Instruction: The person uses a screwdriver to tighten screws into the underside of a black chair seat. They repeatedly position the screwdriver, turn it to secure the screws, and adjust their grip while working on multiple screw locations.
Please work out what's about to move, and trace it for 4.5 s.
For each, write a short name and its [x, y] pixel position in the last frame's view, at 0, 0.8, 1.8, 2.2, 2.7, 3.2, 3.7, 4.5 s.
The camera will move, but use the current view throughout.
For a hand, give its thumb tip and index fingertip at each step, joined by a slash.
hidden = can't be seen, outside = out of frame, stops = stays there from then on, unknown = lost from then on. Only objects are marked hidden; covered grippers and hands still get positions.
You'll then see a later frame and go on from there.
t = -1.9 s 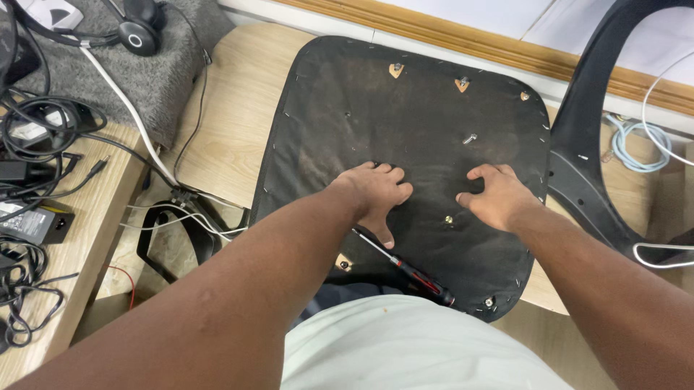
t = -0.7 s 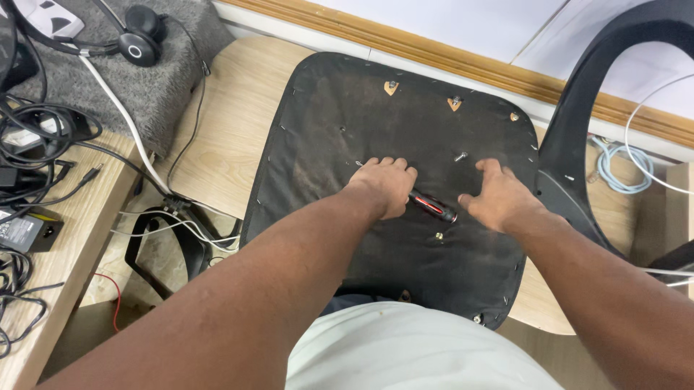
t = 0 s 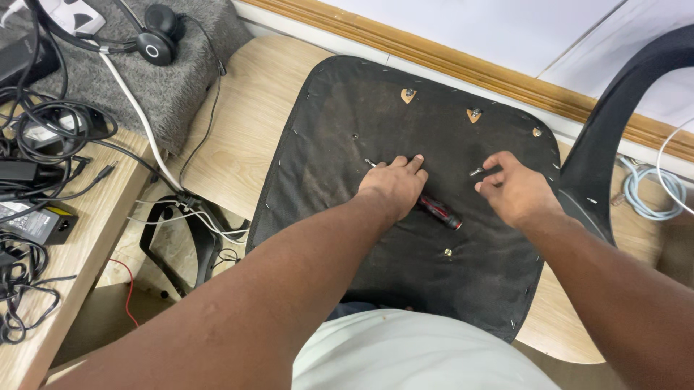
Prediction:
left hand: [402, 195]/[419, 176] [404, 186]/[410, 176] [392, 194]/[411, 178] [390, 202]/[414, 180] [390, 202]/[413, 181] [389, 204]/[412, 184] [387, 203]/[412, 180] [393, 197]/[406, 185]
right hand: [480, 187]/[490, 167] [472, 174]/[489, 179] [470, 177]/[484, 158] [471, 176]/[480, 174] [474, 179]/[480, 173] [471, 181]/[483, 180] [470, 181]/[482, 178] [470, 180]/[479, 171]

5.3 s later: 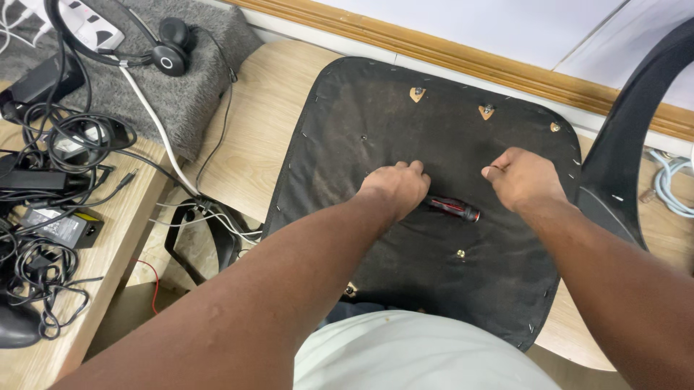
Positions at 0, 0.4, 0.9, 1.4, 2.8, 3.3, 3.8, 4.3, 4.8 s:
red and black screwdriver: [430, 202] [423, 203] [418, 200] [430, 193] [553, 137] [560, 135] [563, 136] [560, 132] [549, 134]
left hand: [399, 202]/[414, 186] [394, 214]/[406, 190] [394, 208]/[402, 187] [402, 207]/[409, 189] [457, 200]/[481, 161] [461, 204]/[487, 160] [457, 200]/[487, 163] [461, 200]/[486, 162] [464, 201]/[485, 161]
right hand: [486, 172]/[496, 174] [484, 171]/[491, 165] [481, 172]/[491, 165] [480, 171]/[493, 186] [569, 120]/[597, 105] [582, 114]/[613, 109] [590, 113]/[623, 111] [579, 109]/[614, 108] [546, 118]/[608, 82]

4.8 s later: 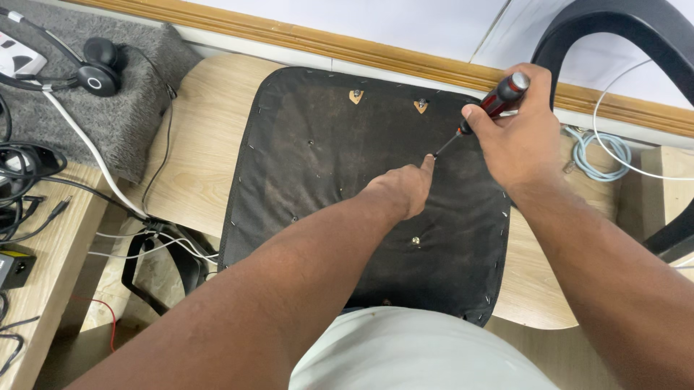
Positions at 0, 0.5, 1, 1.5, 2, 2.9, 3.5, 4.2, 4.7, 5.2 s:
red and black screwdriver: [473, 122] [451, 121] [453, 124] [451, 125] [450, 129] [454, 125] [457, 128] [454, 123] [451, 129] [458, 133]
left hand: [410, 192]/[425, 154] [395, 195]/[419, 155] [367, 196]/[383, 159] [359, 202]/[381, 158] [356, 204]/[383, 158] [361, 203]/[385, 158] stops
right hand: [468, 108]/[512, 74] [450, 110]/[465, 79] [454, 100]/[490, 86] [459, 128]/[453, 92] [439, 122]/[450, 112] [449, 115]/[469, 101] [453, 103]/[480, 95] [457, 107]/[460, 86] [455, 123]/[447, 103] [452, 136]/[450, 121]

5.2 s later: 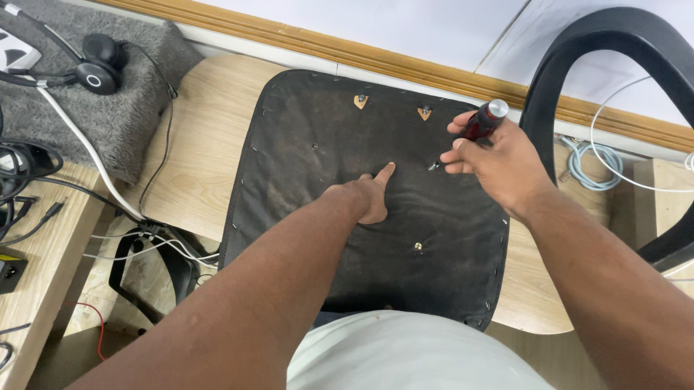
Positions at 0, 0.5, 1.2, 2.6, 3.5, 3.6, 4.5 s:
right hand: [458, 141]/[456, 126] [448, 149]/[453, 141] [465, 144]/[473, 127] [482, 110]/[498, 88] [463, 120]/[478, 107] [461, 124]/[476, 110] [455, 127]/[475, 115]

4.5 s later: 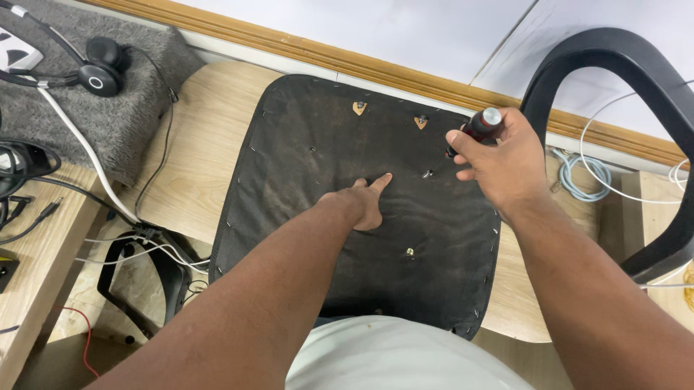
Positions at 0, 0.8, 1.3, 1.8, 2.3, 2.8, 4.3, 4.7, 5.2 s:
red and black screwdriver: [455, 147] [458, 163] [460, 143] [452, 138] [462, 149] [470, 157] [452, 143] [463, 146] [463, 147]
left hand: [358, 215]/[383, 173] [347, 215]/[371, 170] [344, 219]/[370, 171] [346, 217]/[370, 168] [340, 219]/[369, 169] [342, 220]/[368, 170] [349, 219]/[369, 170] stops
right hand: [453, 137]/[473, 127] [435, 167]/[434, 162] [469, 124]/[480, 112] [462, 135]/[462, 116] [475, 158]/[476, 141] [482, 171]/[489, 159] [449, 155]/[464, 143] [458, 149]/[457, 136] [457, 149]/[466, 137]

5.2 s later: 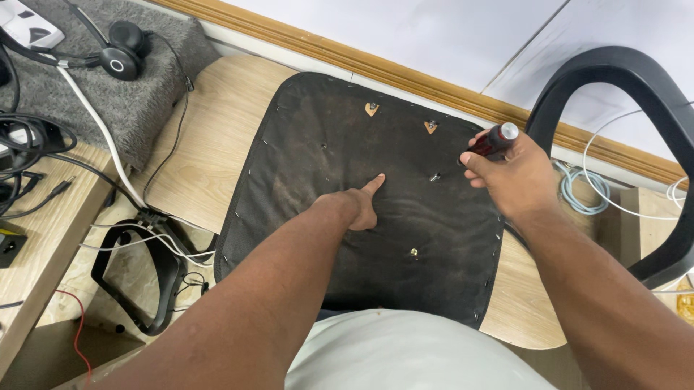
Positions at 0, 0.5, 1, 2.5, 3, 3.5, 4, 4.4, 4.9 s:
right hand: [464, 156]/[473, 146] [473, 145]/[480, 128] [482, 139]/[493, 112] [479, 142]/[492, 123] [471, 144]/[487, 126] [472, 144]/[487, 131] [468, 148]/[483, 131] [467, 151]/[482, 138] [460, 155]/[471, 145]

